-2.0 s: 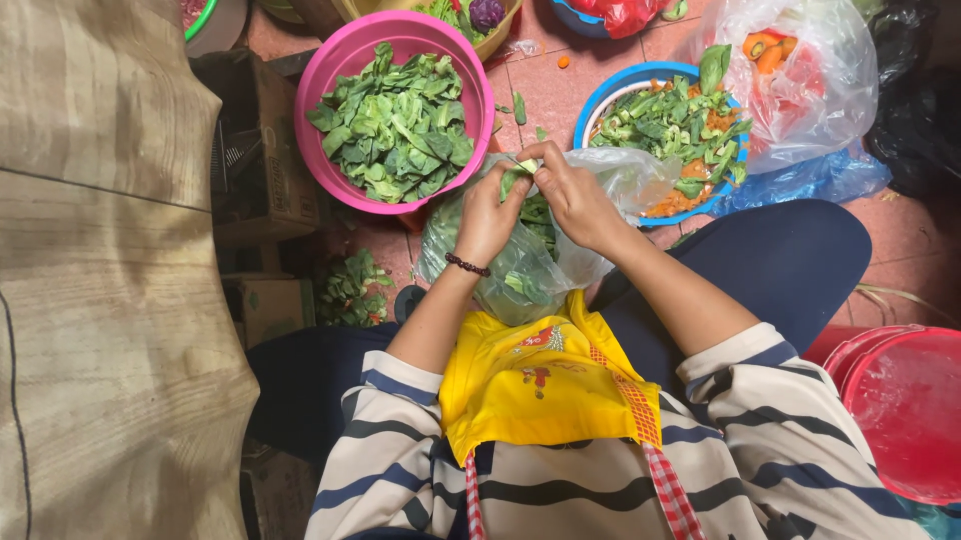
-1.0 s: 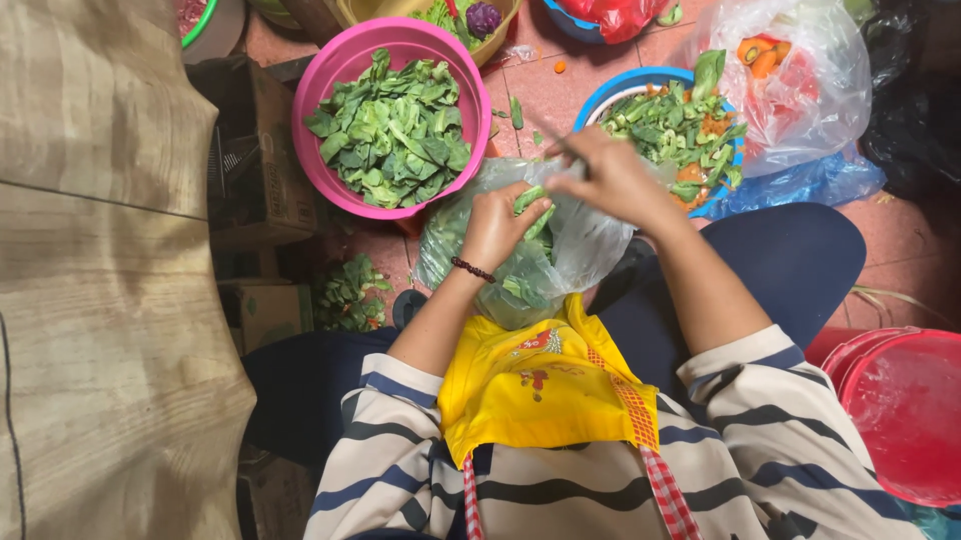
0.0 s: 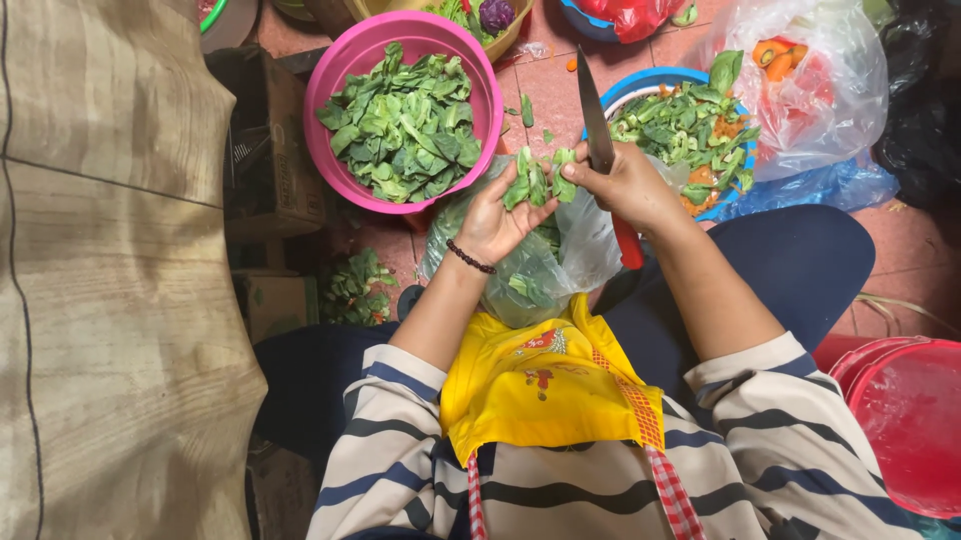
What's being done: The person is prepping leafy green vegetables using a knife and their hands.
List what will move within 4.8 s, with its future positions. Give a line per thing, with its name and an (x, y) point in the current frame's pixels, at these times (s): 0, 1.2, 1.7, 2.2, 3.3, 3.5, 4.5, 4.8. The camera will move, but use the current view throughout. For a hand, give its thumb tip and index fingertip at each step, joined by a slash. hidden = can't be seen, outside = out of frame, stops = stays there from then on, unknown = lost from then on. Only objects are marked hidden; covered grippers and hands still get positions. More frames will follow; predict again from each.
red-handled knife: (604, 159) (564, 223) (564, 213) (564, 202) (581, 190) (569, 202) (562, 178) (568, 169)
pale leafy green head: hidden hidden hidden hidden (552, 196) (535, 196) (533, 180) (532, 186)
left hand: (510, 163)/(538, 161) (541, 250)/(551, 247) (505, 245)/(514, 239) (496, 245)/(501, 237) (520, 204)/(521, 183) (536, 191)/(545, 170) (540, 196)/(525, 153) (551, 209)/(524, 150)
right hand: (567, 172)/(575, 164) (555, 226)/(559, 235) (562, 247)/(572, 242) (556, 206)/(569, 207) (557, 182)/(562, 180) (552, 181)/(548, 187) (539, 187)/(541, 165) (539, 175)/(536, 165)

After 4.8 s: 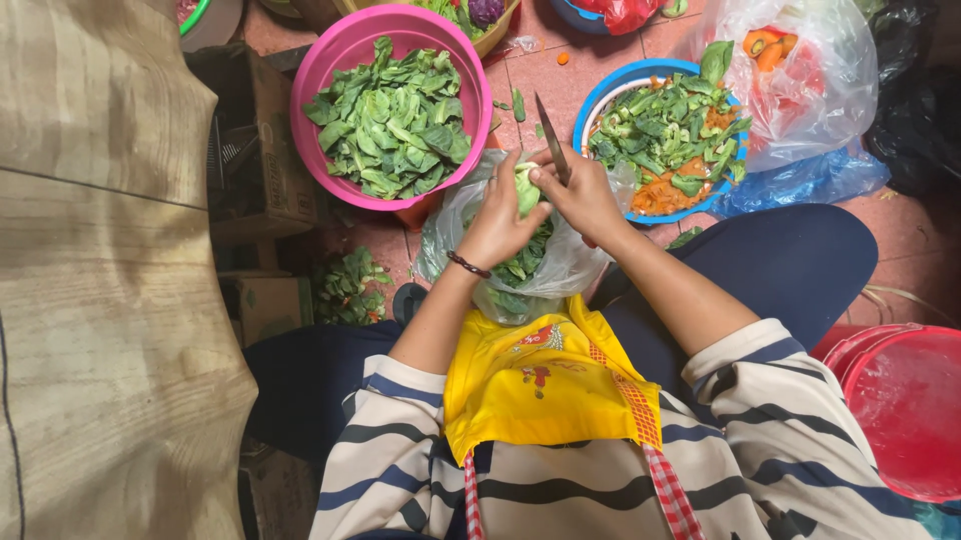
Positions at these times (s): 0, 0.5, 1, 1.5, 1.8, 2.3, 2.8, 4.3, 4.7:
red-handled knife: (563, 168) (524, 169) (530, 164) (618, 125) (672, 100) (591, 163) (568, 159) hidden (667, 99)
pale leafy green head: (527, 187) (522, 176) (526, 191) (497, 173) (462, 166) (409, 155) stops
leafy green sprig: hidden hidden hidden hidden hidden (537, 232) (536, 204) (523, 202) (428, 155)
left hand: (547, 209)/(518, 150) (521, 188)/(512, 169) (541, 204)/(536, 189) (497, 184)/(499, 171) (468, 175)/(445, 136) (523, 234)/(527, 223) (533, 192)/(517, 193) (536, 207)/(528, 196) (451, 172)/(421, 142)
right hand: (534, 175)/(531, 165) (539, 171)/(515, 156) (535, 163)/(547, 173) (609, 113)/(616, 138) (679, 102)/(706, 96) (578, 177)/(580, 170) (545, 186)/(547, 185) (600, 138)/(619, 102) (633, 106)/(642, 100)

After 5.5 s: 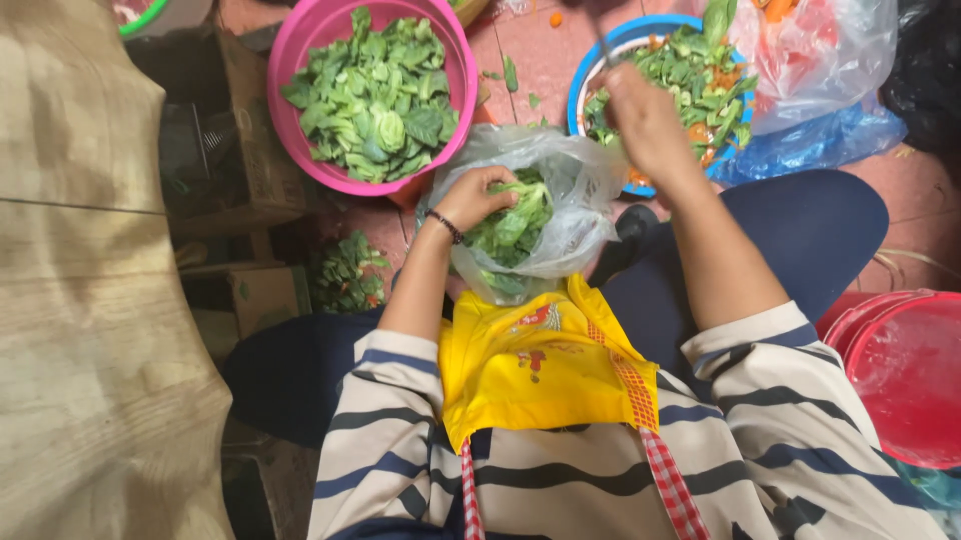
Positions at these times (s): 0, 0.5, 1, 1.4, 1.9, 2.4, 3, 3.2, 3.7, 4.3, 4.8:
red-handled knife: (607, 54) (546, 119) (500, 145) (532, 95) (673, 6) (649, 33) (581, 109) (570, 113) (584, 88) (573, 113) (591, 90)
leafy green sprig: (520, 207) (509, 162) (502, 152) (513, 152) hidden hidden hidden hidden hidden hidden hidden
leafy green sprig: hidden hidden hidden hidden hidden hidden (525, 158) (518, 154) (523, 134) (519, 152) (525, 139)
left hand: (510, 201)/(513, 194) (533, 175)/(526, 134) (510, 167)/(508, 163) (522, 160)/(513, 150) (439, 108)/(418, 90) (505, 217)/(508, 211) (520, 157)/(530, 133) (510, 140)/(506, 134) (488, 123)/(500, 101) (513, 140)/(512, 124) (514, 142)/(523, 121)
right hand: (616, 71)/(599, 100) (520, 143)/(523, 140) (502, 146)/(495, 137) (536, 99)/(542, 113) (681, 27)/(683, 31) (663, 56)/(658, 73) (553, 133)/(544, 116) (537, 149)/(541, 126) (543, 126)/(550, 110) (528, 121)/(538, 127) (546, 109)/(546, 107)

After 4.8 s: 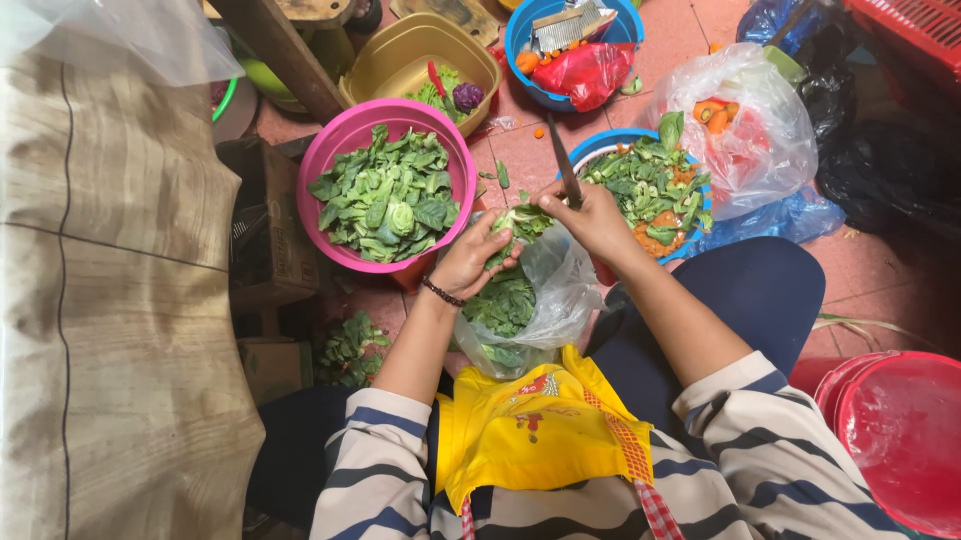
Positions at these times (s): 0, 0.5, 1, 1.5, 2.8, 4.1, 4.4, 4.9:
red-handled knife: (572, 189) (514, 223) (502, 223) hidden (670, 122) (661, 164) (626, 175) (574, 194)
leafy green sprig: (518, 228) (504, 228) (502, 226) (494, 232) hidden hidden hidden hidden
leafy green sprig: hidden hidden hidden hidden hidden hidden (510, 290) (511, 228)
left hand: (509, 231)/(516, 213) (511, 244)/(506, 224) (503, 242)/(501, 224) (509, 234)/(510, 226) (410, 193)/(361, 193) (524, 337)/(530, 299) (486, 290)/(515, 278) (451, 227)/(482, 197)
right hand: (535, 204)/(535, 202) (515, 226)/(493, 200) (507, 233)/(494, 211) (557, 172)/(554, 170) (639, 154)/(645, 136) (638, 182)/(635, 168) (604, 196)/(599, 190) (550, 223)/(549, 220)

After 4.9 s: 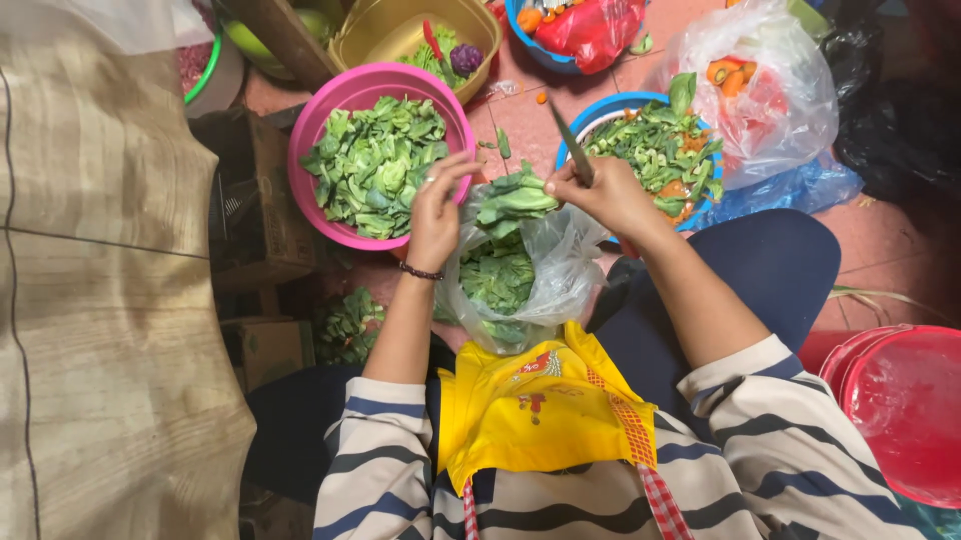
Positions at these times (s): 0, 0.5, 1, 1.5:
red-handled knife: (581, 164) (528, 163) (501, 195) (517, 188)
leafy green sprig: (514, 201) (502, 198) (501, 203) (522, 219)
left hand: (452, 200)/(482, 168) (519, 212)/(510, 189) (513, 221)/(512, 212) (533, 233)/(521, 217)
right hand: (555, 195)/(554, 192) (542, 177)/(521, 157) (517, 202)/(495, 183) (522, 187)/(536, 188)

